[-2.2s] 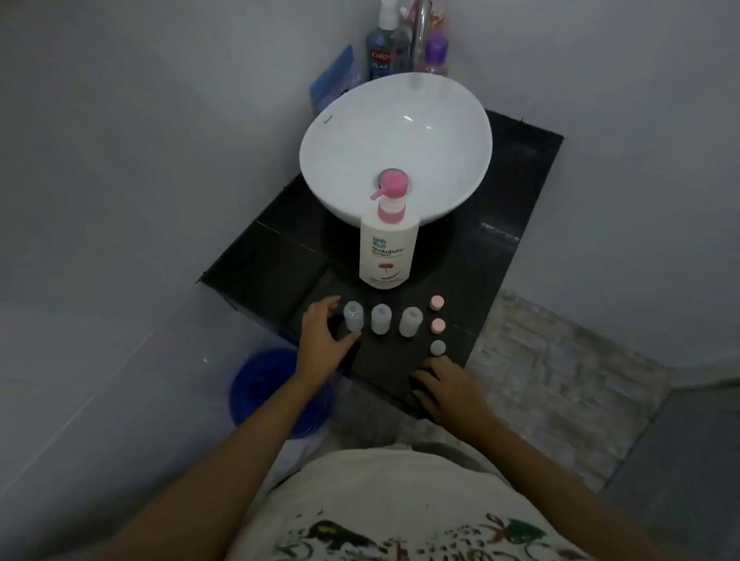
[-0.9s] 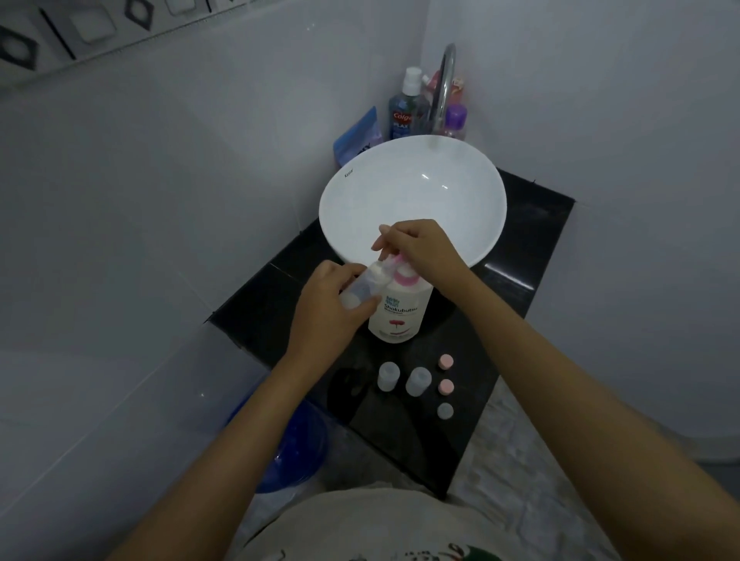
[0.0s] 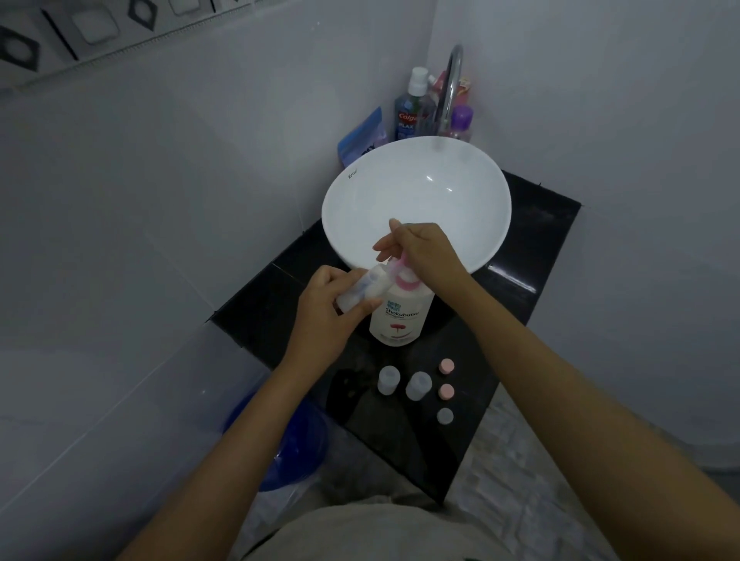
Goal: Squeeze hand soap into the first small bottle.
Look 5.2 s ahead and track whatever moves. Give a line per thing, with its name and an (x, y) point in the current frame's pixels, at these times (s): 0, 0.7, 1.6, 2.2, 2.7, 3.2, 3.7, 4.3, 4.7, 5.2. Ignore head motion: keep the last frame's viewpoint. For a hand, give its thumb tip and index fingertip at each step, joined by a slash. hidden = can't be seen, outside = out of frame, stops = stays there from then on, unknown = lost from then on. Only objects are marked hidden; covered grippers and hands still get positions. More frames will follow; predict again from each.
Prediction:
left hand: (379, 294)/(369, 262) (374, 301)/(367, 269) (373, 302)/(370, 268) (372, 298)/(365, 263) (371, 297)/(367, 263) (371, 291)/(369, 260) (371, 292)/(369, 263) (371, 292)/(371, 264) (374, 299)/(376, 271) (384, 301)/(377, 277)
right hand: (395, 221)/(376, 249) (399, 227)/(379, 253) (396, 232)/(378, 258) (398, 228)/(378, 251) (397, 228)/(378, 250) (396, 226)/(378, 249) (395, 229)/(378, 251) (394, 230)/(378, 251) (392, 240)/(376, 264) (392, 233)/(377, 255)

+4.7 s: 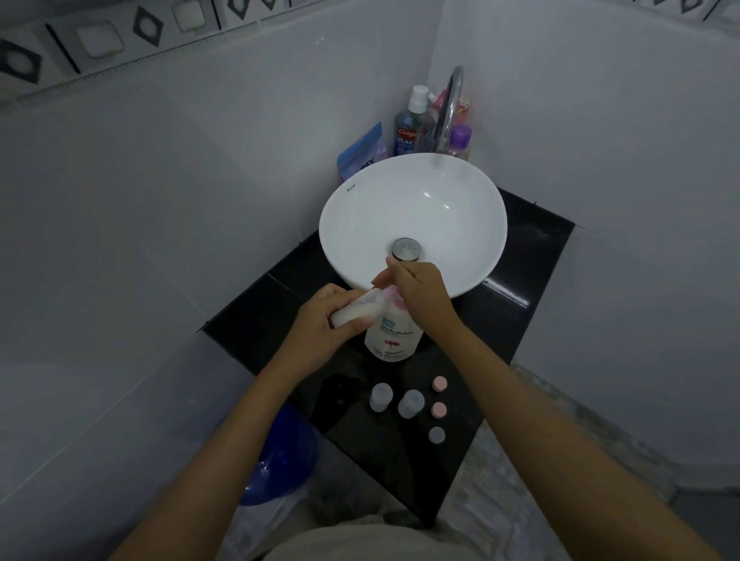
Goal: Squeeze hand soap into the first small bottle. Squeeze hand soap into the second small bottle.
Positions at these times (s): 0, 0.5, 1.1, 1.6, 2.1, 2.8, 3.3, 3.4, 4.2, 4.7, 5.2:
small translucent plastic bottle: (358, 309) (363, 311) (361, 301) (355, 318) (348, 393) stops
small translucent plastic bottle: (380, 397) (380, 397) (380, 397) (380, 397) (380, 397) (380, 397) (382, 398) (383, 387) (363, 303) stops
left hand: (370, 317)/(372, 288) (380, 320)/(372, 294) (372, 311)/(361, 278) (364, 331)/(358, 302) (353, 409)/(354, 386) (364, 414)/(362, 370) (387, 405)/(386, 383) (388, 397)/(384, 372) (382, 306)/(375, 283) stops

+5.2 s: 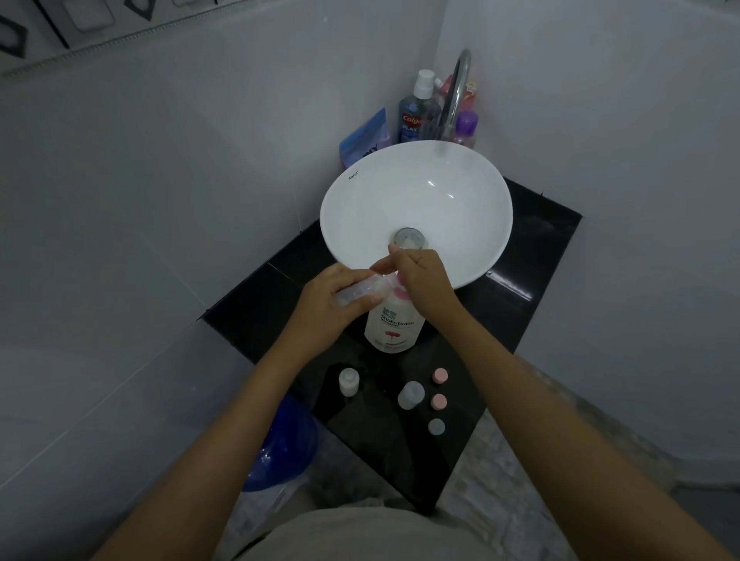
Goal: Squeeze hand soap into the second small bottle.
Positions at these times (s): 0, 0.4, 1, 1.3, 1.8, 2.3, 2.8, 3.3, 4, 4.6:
small translucent plastic bottle: (365, 289) (363, 286) (364, 286) (364, 282) (365, 284) (367, 288) (368, 289) (366, 285) (374, 294) (370, 336)
left hand: (379, 292)/(379, 270) (382, 287)/(382, 266) (381, 288)/(383, 266) (383, 281)/(384, 262) (384, 284)/(382, 265) (384, 289)/(387, 266) (384, 289)/(382, 268) (384, 287)/(384, 265) (392, 303)/(387, 274) (377, 346)/(375, 316)

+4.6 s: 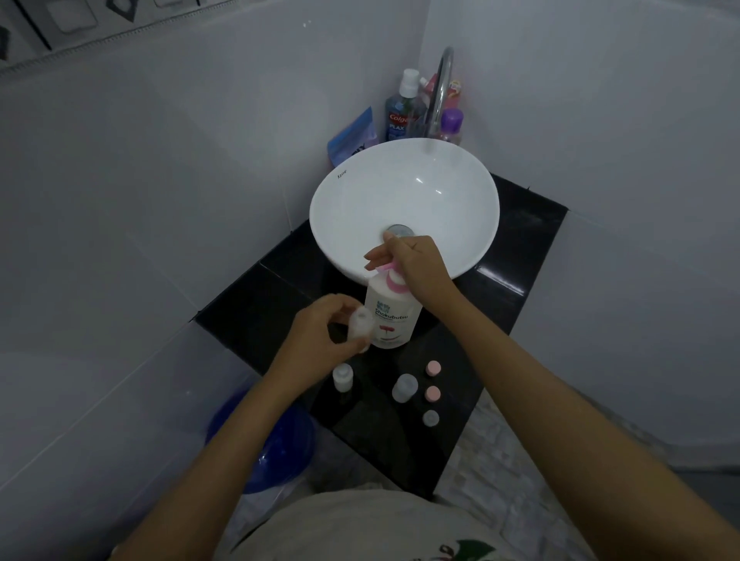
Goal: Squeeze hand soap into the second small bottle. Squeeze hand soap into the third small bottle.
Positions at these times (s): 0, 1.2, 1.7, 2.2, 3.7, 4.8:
small translucent plastic bottle: (361, 327) hidden (371, 381) stops
taller translucent plastic bottle: (405, 387) (406, 387) (396, 344) (353, 297) (351, 274) (350, 275)
left hand: (368, 338)/(366, 309) (411, 401)/(412, 359) (397, 349)/(392, 326) (369, 299)/(364, 272) (371, 276)/(372, 256) (372, 277)/(374, 257)

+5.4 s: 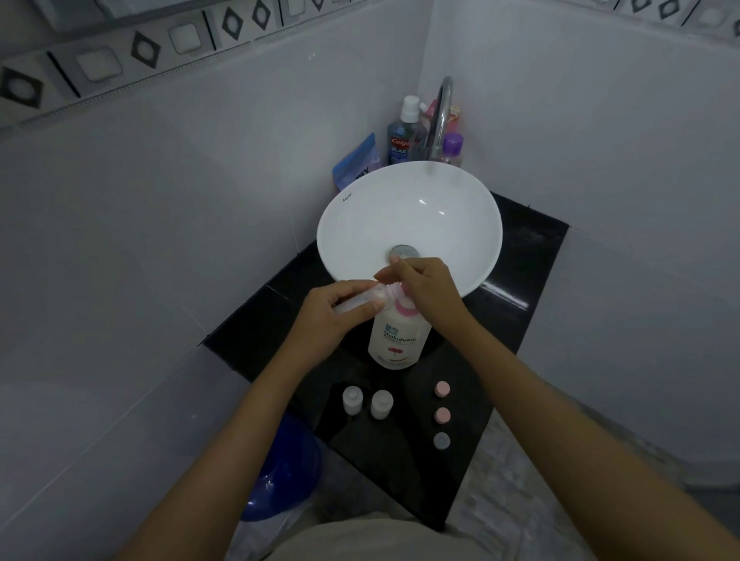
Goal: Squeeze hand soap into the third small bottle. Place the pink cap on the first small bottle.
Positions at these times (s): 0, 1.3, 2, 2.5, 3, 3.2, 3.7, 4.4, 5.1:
taller translucent plastic bottle: (362, 301) (361, 300) (361, 307) (349, 309) (354, 328) (363, 340) (373, 365) (370, 410) (380, 412)
left hand: (380, 302)/(382, 283) (380, 299)/(384, 281) (378, 303)/(380, 286) (356, 305)/(360, 283) (363, 328)/(365, 302) (373, 341)/(376, 316) (378, 368)/(383, 337) (376, 408)/(384, 379) (387, 408)/(396, 385)
right hand: (392, 256)/(375, 275) (395, 251)/(376, 273) (396, 252)/(377, 274) (389, 256)/(381, 262) (408, 259)/(402, 267) (417, 267)/(408, 271) (455, 281)/(438, 285) (427, 380)/(443, 382) (442, 387)/(432, 371)

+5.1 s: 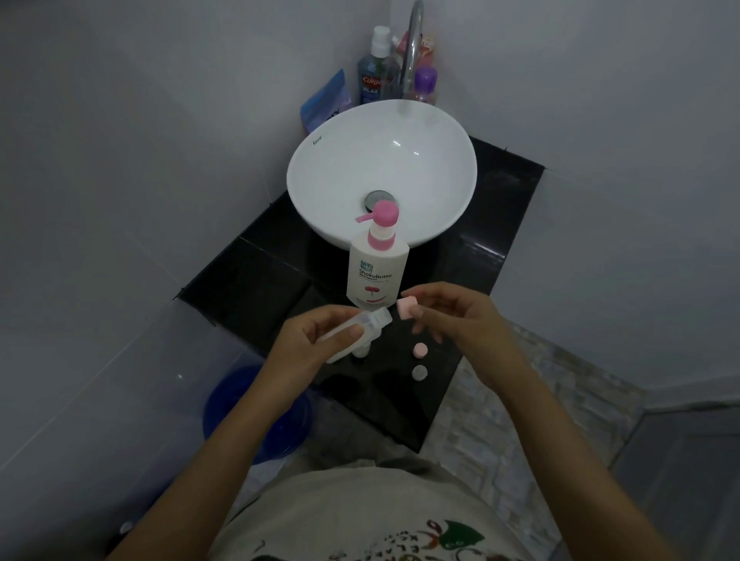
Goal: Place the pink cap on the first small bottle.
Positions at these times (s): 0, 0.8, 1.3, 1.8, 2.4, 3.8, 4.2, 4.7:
taller translucent plastic bottle: (353, 334) (365, 354) (366, 352) (369, 355) (366, 354) (370, 354) (372, 350) (396, 329)
small pink bottle cap: (407, 308) (413, 343) (415, 340) (418, 344) (414, 341) (415, 339) (416, 336) (430, 313)
left hand: (359, 329)/(368, 309) (380, 349)/(390, 333) (380, 348)/(389, 331) (386, 350)/(393, 332) (382, 348)/(391, 332) (380, 345)/(392, 329) (383, 349)/(391, 330) (368, 331)/(369, 302)
right hand: (413, 309)/(404, 295) (422, 322)/(413, 349) (421, 339)/(415, 323) (428, 337)/(419, 347) (415, 350)/(411, 333) (421, 343)/(409, 333) (417, 334)/(408, 332) (426, 313)/(425, 301)

